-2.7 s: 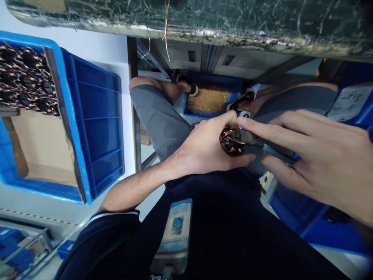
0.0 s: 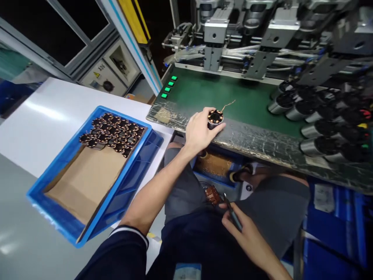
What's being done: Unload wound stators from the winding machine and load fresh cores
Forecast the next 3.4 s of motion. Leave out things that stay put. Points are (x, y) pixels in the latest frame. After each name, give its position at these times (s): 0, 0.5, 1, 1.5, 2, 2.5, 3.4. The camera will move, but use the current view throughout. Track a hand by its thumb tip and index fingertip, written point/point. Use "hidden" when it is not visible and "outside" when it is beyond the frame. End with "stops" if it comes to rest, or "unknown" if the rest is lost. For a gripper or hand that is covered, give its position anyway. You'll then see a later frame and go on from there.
copper-wound stator: (215, 118) (211, 199) (207, 208) (221, 202) (228, 217) (228, 221) (243, 215)
blue-handled wire cutters: (233, 213) (255, 218) (246, 217) (236, 188) (258, 224) (267, 237) (267, 220)
left hand: (227, 127)/(217, 112) (245, 207)/(232, 182) (234, 210)/(223, 188) (237, 217)/(230, 188) (252, 240)/(250, 222) (260, 243)/(248, 221) (275, 245)/(251, 212)
right hand: (224, 219)/(221, 206) (246, 224)/(240, 193) (234, 216)/(228, 196) (231, 198)/(226, 195) (243, 234)/(240, 208) (274, 245)/(250, 212) (265, 220)/(246, 196)

